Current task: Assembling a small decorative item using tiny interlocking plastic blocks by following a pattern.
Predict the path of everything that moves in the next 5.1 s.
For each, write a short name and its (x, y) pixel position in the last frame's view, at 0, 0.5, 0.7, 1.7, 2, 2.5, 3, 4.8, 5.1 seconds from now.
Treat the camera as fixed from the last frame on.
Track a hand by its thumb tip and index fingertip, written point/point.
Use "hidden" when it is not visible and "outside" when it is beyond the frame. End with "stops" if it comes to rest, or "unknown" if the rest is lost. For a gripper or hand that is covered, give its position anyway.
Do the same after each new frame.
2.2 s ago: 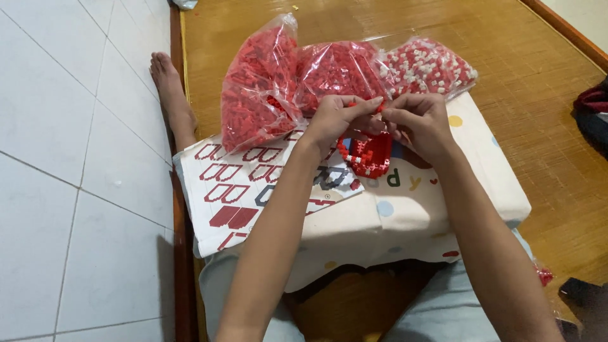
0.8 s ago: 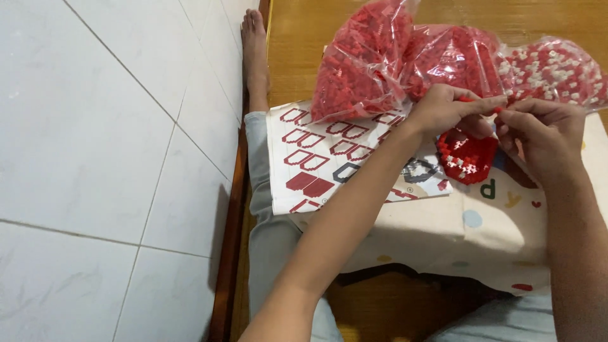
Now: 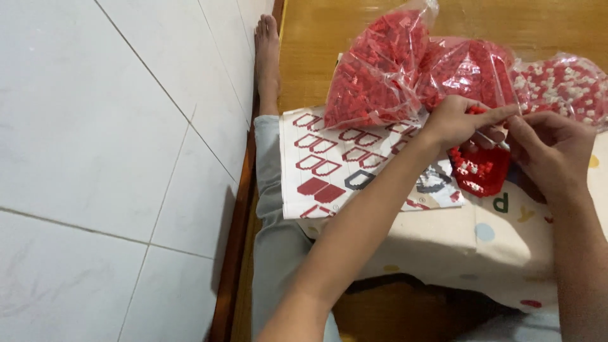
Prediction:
left hand: (517, 111)/(500, 130) (514, 109)/(498, 129) (514, 107)/(497, 127) (508, 106)/(489, 125) (509, 105)/(485, 125) (508, 108)/(489, 127) stops
right hand: (512, 116)/(511, 126) (514, 116)/(512, 136) (529, 102)/(524, 138) (552, 127)/(553, 114) (547, 128)/(545, 120) (547, 128)/(550, 121) (556, 126)/(555, 127) (539, 114)/(548, 125) (542, 111)/(542, 124)

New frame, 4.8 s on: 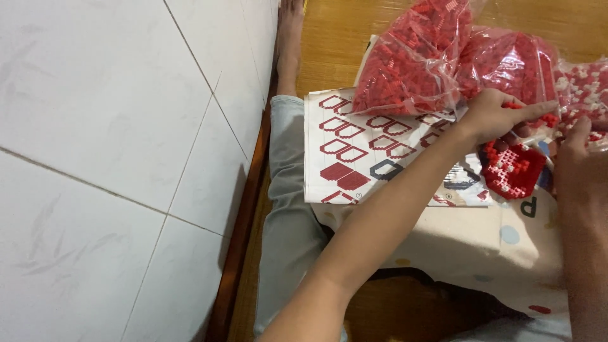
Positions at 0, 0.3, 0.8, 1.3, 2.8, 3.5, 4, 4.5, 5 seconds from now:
red and white block ring frame: (519, 133) (520, 133) (522, 132) (522, 132) (525, 135) (545, 125) (562, 140) (552, 139) (547, 136)
tiny red block: hidden hidden hidden hidden hidden (591, 111) (587, 112) (576, 113) hidden
left hand: (554, 108)/(531, 128) (555, 109)/(530, 129) (556, 107)/(534, 128) (556, 107)/(530, 128) (568, 103)/(543, 122) (576, 84)/(551, 97) (579, 104)/(559, 112) (563, 100)/(557, 111) (576, 99)/(570, 110)
right hand: (575, 121)/(583, 133) (581, 118)/(578, 131) (581, 121)/(579, 129) (585, 121)/(582, 136) (592, 154)/(603, 150) outside/(598, 109) (606, 113)/(593, 110) (587, 114)/(584, 107) (572, 122)/(587, 110)

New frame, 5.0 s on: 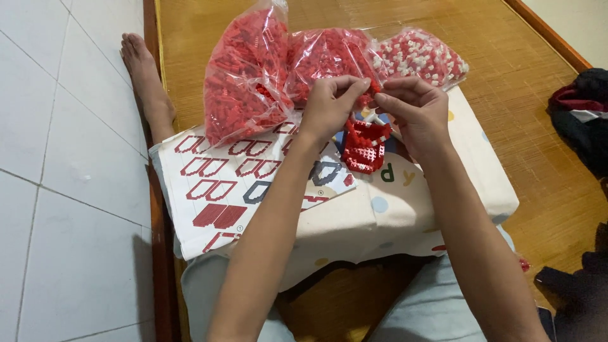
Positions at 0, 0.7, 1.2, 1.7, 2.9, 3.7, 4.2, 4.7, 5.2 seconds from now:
tiny red block: hidden hidden hidden hidden (437, 121) (413, 109) (395, 101) (393, 101) (384, 109)
right hand: (377, 98)/(384, 84) (375, 98)/(384, 82) (376, 98)/(384, 82) (379, 99)/(385, 85) (430, 126)/(442, 113) (425, 108)/(435, 104) (403, 107)/(398, 96) (395, 107)/(392, 94) (384, 113)/(381, 101)

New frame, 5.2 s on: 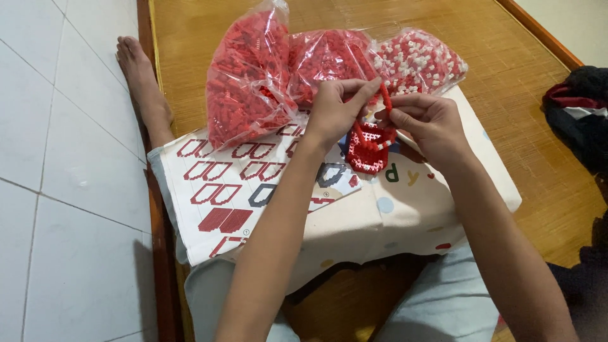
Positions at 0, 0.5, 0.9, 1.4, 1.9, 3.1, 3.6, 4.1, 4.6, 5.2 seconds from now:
red and white block ring frame: (375, 116) (376, 119) (375, 119) (374, 115) (375, 110) (375, 120) (364, 130) (362, 135) (360, 132) (363, 137)
tiny red block: hidden hidden hidden hidden hidden (422, 111) (429, 106) (438, 96) (429, 97) (433, 94)
left hand: (379, 81)/(382, 91) (387, 95)/(382, 101) (387, 98)/(383, 102) (385, 87)/(381, 102) (370, 75)/(380, 100) (375, 79)/(380, 105) (377, 97)/(375, 112) (378, 101)/(380, 111) (378, 98)/(375, 113) (380, 98)/(377, 121)
right hand: (388, 113)/(385, 101) (388, 117)/(383, 105) (388, 115)/(385, 103) (387, 116)/(384, 102) (443, 96)/(445, 93) (425, 103)/(424, 105) (434, 100)/(435, 104) (444, 97)/(435, 101) (434, 102)/(428, 91) (439, 99)/(425, 107)

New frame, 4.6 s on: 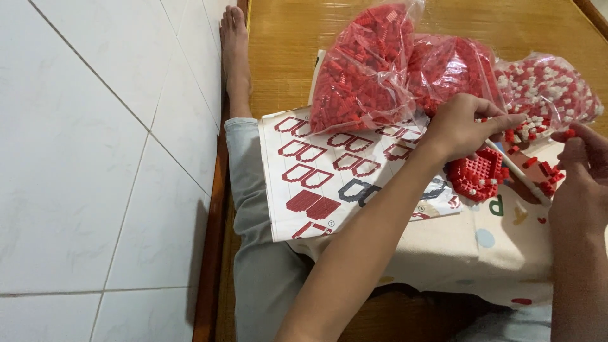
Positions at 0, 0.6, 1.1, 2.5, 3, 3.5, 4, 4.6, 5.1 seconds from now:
red and white block ring frame: (481, 152) (483, 159) (483, 159) (501, 144) (505, 145) (506, 148) stops
tiny red block: (570, 133) (575, 131) (566, 135) (527, 142) (527, 144) stops
left hand: (524, 120)/(504, 136) (525, 121)/(506, 146) (525, 124)/(505, 146) (538, 113)/(520, 114) (550, 123)/(531, 124) (552, 126)/(531, 127) (550, 127)/(530, 126) stops
right hand: (575, 140)/(570, 126) (584, 138)/(558, 143) (579, 138)/(559, 136) (530, 149)/(525, 138) (526, 152)/(520, 150) stops

